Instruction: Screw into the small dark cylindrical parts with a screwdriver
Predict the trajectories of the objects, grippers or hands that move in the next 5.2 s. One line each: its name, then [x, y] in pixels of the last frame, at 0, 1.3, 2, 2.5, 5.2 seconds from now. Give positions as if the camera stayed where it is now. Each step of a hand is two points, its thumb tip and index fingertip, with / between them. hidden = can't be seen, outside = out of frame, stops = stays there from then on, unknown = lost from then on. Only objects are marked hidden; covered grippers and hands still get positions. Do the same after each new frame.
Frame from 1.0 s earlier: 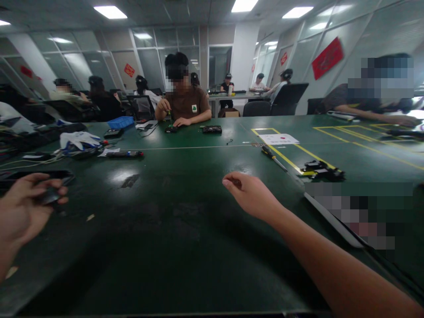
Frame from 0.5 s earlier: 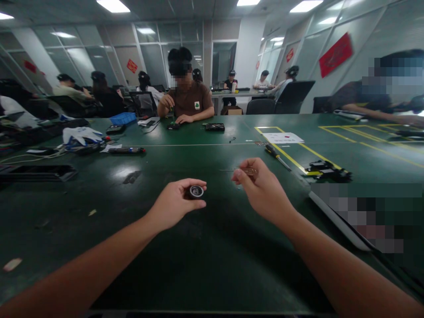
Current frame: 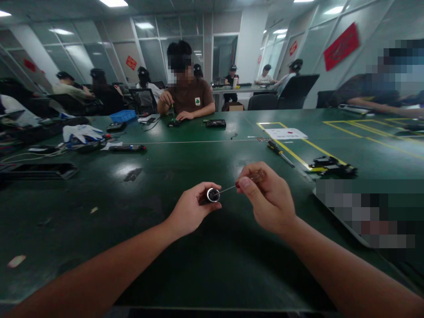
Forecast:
small screwdriver with clear amber handle: [238, 185] [235, 184] [231, 188] [232, 180] [233, 199]
right hand: [241, 177]/[240, 179] [236, 177]/[236, 181] [228, 187]/[230, 187] [233, 168]/[233, 175] unknown

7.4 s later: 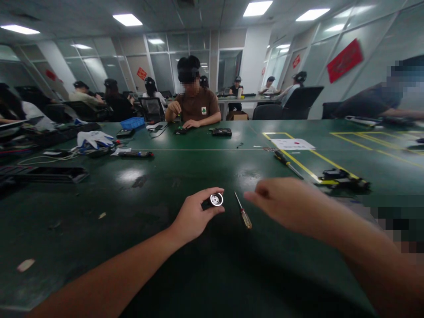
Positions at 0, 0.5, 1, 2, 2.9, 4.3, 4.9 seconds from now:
small screwdriver with clear amber handle: [243, 212] [240, 193] [240, 194] [238, 203] [240, 200] [241, 207] [240, 207]
left hand: [223, 209]/[224, 190] [217, 206]/[219, 192] [219, 206]/[220, 192] [223, 213]/[226, 199] [220, 209]/[222, 195] stops
right hand: [247, 195]/[251, 195] [250, 196]/[244, 198] [251, 195]/[245, 190] [237, 205]/[232, 202] [241, 203]/[236, 200] [238, 207]/[232, 209] [237, 208]/[230, 207]

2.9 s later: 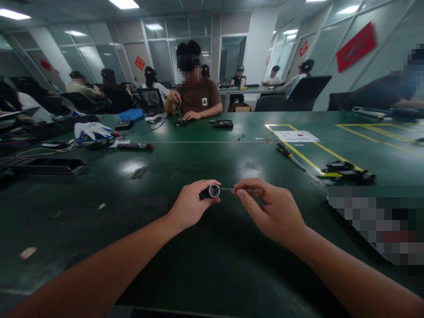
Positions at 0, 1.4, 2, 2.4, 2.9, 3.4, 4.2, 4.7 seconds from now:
small screwdriver with clear amber handle: [240, 190] [241, 197] [240, 197] [242, 197] [242, 198] [241, 197] [238, 201] [240, 198]
right hand: [241, 193]/[236, 190] [238, 197]/[232, 199] [237, 198]/[230, 197] [238, 197]/[231, 197] [239, 199]/[232, 199] [238, 199]/[231, 197] [234, 202]/[229, 202] [237, 199]/[231, 201]

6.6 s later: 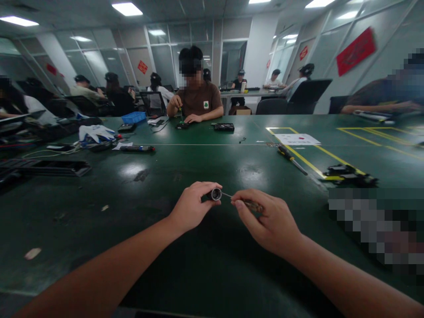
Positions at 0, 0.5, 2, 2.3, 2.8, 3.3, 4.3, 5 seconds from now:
small screwdriver with clear amber handle: [241, 201] [241, 204] [239, 208] [239, 211] [239, 209] [241, 204] stops
right hand: [239, 203]/[233, 202] [238, 205]/[233, 205] [235, 209]/[229, 209] [236, 214]/[227, 213] [237, 211]/[230, 210] [238, 206]/[231, 207] stops

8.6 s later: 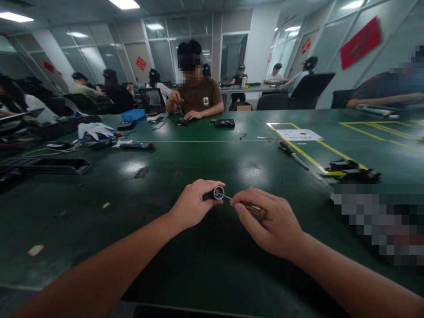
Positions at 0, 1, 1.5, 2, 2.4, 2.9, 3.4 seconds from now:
small screwdriver with clear amber handle: [242, 204] [242, 202] [241, 203] [245, 200] [244, 198] [241, 197] [239, 194]
right hand: [239, 206]/[232, 206] [240, 203]/[233, 205] [238, 204]/[232, 205] [241, 200]/[235, 203] [240, 200]/[233, 200] [236, 199]/[232, 198] [235, 198]/[233, 195]

